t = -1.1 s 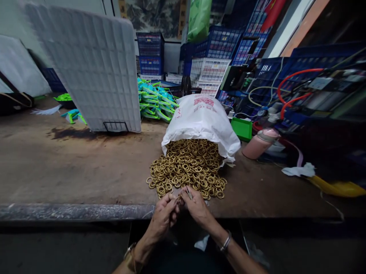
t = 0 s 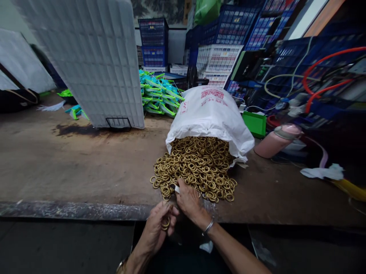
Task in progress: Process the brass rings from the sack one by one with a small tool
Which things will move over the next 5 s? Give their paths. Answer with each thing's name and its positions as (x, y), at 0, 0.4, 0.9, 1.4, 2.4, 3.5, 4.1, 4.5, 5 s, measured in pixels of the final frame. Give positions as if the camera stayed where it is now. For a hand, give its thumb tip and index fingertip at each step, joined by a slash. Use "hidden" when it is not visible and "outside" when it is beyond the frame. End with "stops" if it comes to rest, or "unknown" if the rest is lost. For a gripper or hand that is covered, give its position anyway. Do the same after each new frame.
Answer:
small white-handled knife: (176, 189) (174, 186) (186, 192) (195, 195) (198, 202) (191, 205) (193, 191) (202, 189) (202, 196)
handful of brass rings: (165, 223) (164, 215) hidden hidden hidden hidden (178, 221) (181, 213) hidden
brass ring: hidden hidden (181, 193) (185, 200) (188, 207) (192, 215) hidden hidden hidden
left hand: (169, 203)/(173, 209) (168, 199)/(169, 202) (181, 191)/(179, 193) (186, 198)/(187, 203) (186, 206)/(186, 213) (189, 213)/(189, 224) (182, 206)/(183, 206) (188, 198)/(187, 198) (189, 198)/(188, 192)
right hand: (181, 191)/(177, 186) (180, 188)/(175, 185) (187, 194)/(181, 192) (187, 191)/(188, 202) (190, 201)/(190, 207) (197, 211)/(190, 205) (202, 198)/(194, 191) (193, 187)/(197, 193) (191, 189)/(193, 193)

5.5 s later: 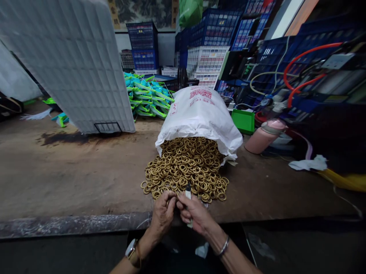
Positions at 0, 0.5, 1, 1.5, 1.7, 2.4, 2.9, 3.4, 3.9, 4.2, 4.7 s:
small white-handled knife: (188, 199) (192, 196) (190, 194) (187, 194) (188, 192) (180, 199) (175, 200) (177, 192) (180, 198) (180, 201) (182, 196)
brass ring: (176, 198) (177, 198) (179, 198) (176, 197) (177, 198) (174, 199) (171, 201) (168, 200) hidden hidden hidden
left hand: (176, 198)/(179, 198) (172, 196)/(176, 191) (176, 199)/(181, 198) (177, 197)/(178, 202) (178, 195)/(177, 203) (176, 193)/(174, 200) (171, 197)/(169, 207) (164, 201)/(165, 208) (163, 197)/(164, 202) (165, 200)/(165, 199) (166, 201)/(166, 201)
right hand: (177, 195)/(180, 199) (180, 192)/(184, 197) (181, 192)/(182, 197) (178, 191)/(181, 199) (178, 190)/(180, 197) (184, 202)/(178, 200) (178, 203)/(174, 200) (173, 194)/(172, 200) (170, 195)/(170, 200) (171, 198)/(170, 202) (171, 194)/(175, 203)

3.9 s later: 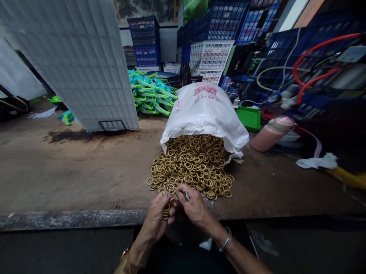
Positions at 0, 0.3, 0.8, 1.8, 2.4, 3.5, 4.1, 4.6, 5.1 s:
brass ring: hidden hidden hidden hidden hidden (178, 192) (179, 198) (182, 200) (180, 203)
left hand: (170, 194)/(171, 198) (172, 196)/(172, 196) (173, 198)/(173, 197) (170, 194)/(171, 200) (173, 200)/(173, 207) (170, 192)/(170, 194) (180, 198)/(179, 202) stops
right hand: (177, 192)/(176, 197) (178, 194)/(176, 198) (178, 191)/(181, 199) (180, 197)/(176, 199) (189, 196)/(183, 194) (179, 186)/(181, 195) (180, 192)/(183, 200) (184, 193)/(184, 200) (190, 207)/(183, 204)

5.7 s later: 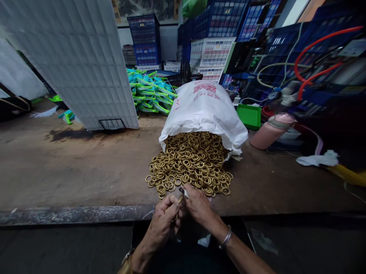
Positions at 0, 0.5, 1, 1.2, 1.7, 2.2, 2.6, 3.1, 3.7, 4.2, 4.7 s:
small white-handled knife: (185, 193) (180, 202) (179, 200) (179, 201) (177, 191) (179, 186) (192, 186) (193, 193) (191, 199) (193, 199) (191, 202)
handful of brass rings: hidden hidden hidden hidden (157, 218) (155, 212) (165, 208) (167, 207) hidden hidden (174, 230)
brass ring: (180, 200) (173, 203) (172, 202) (172, 203) hidden hidden hidden hidden hidden hidden hidden
brass ring: hidden hidden hidden hidden hidden hidden (178, 191) (180, 200) (181, 206) (184, 208) (178, 208)
left hand: (178, 203)/(176, 208) (173, 201)/(172, 205) (172, 201)/(172, 206) (172, 203)/(171, 209) (160, 199)/(164, 205) (159, 198)/(161, 198) (169, 194)/(169, 192) (177, 202)/(178, 196) (180, 204)/(179, 205) (185, 206)/(186, 215) (176, 209)/(176, 217)
right hand: (188, 199)/(183, 197) (183, 206)/(176, 206) (185, 205)/(176, 201) (183, 205)/(177, 205) (184, 195)/(178, 188) (182, 188)/(177, 186) (181, 187)/(184, 192) (182, 196)/(185, 200) (182, 200)/(183, 203) (184, 201)/(186, 206) (183, 201)/(182, 206)

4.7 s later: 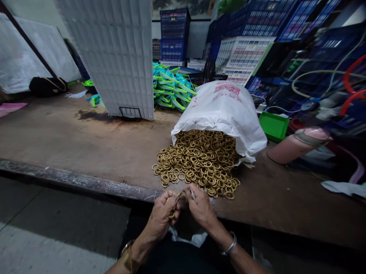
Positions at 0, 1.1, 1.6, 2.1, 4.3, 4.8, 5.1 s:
small white-handled knife: (192, 194) (199, 191) (206, 209) (213, 213) (195, 209) stops
handful of brass rings: (172, 213) (175, 242) hidden hidden hidden hidden hidden
left hand: (177, 195)/(176, 203) (189, 226)/(184, 231) (187, 217)/(186, 223) (197, 232)/(194, 239) unknown
right hand: (185, 192)/(183, 196) (193, 190)/(193, 193) (194, 212)/(195, 209) (203, 209)/(201, 208) (203, 216)/(199, 211) stops

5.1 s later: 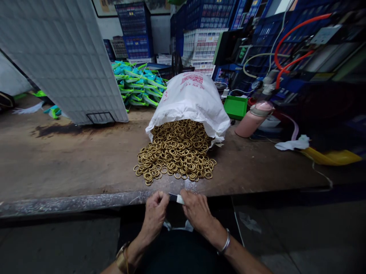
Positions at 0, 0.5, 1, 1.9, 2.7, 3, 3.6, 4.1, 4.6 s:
small white-handled knife: (178, 199) (176, 200) (176, 200) (199, 181) (195, 171) (192, 171) (185, 181) (181, 187) (177, 192)
brass ring: hidden hidden hidden hidden hidden (183, 176) (173, 186) (171, 193) (169, 196)
left hand: (170, 193)/(165, 204) (172, 196)/(168, 207) (171, 196)/(167, 207) (174, 196)/(173, 201) (174, 181)/(173, 185) (171, 180)/(173, 173) (171, 189)/(174, 189) (171, 192)/(172, 199) (168, 193)/(169, 199)
right hand: (186, 200)/(182, 200) (183, 199)/(179, 201) (184, 201)/(180, 202) (198, 180)/(196, 176) (188, 169)/(190, 176) (185, 170)/(186, 177) (175, 181)/(178, 189) (171, 187)/(173, 194) (178, 194)/(174, 195)

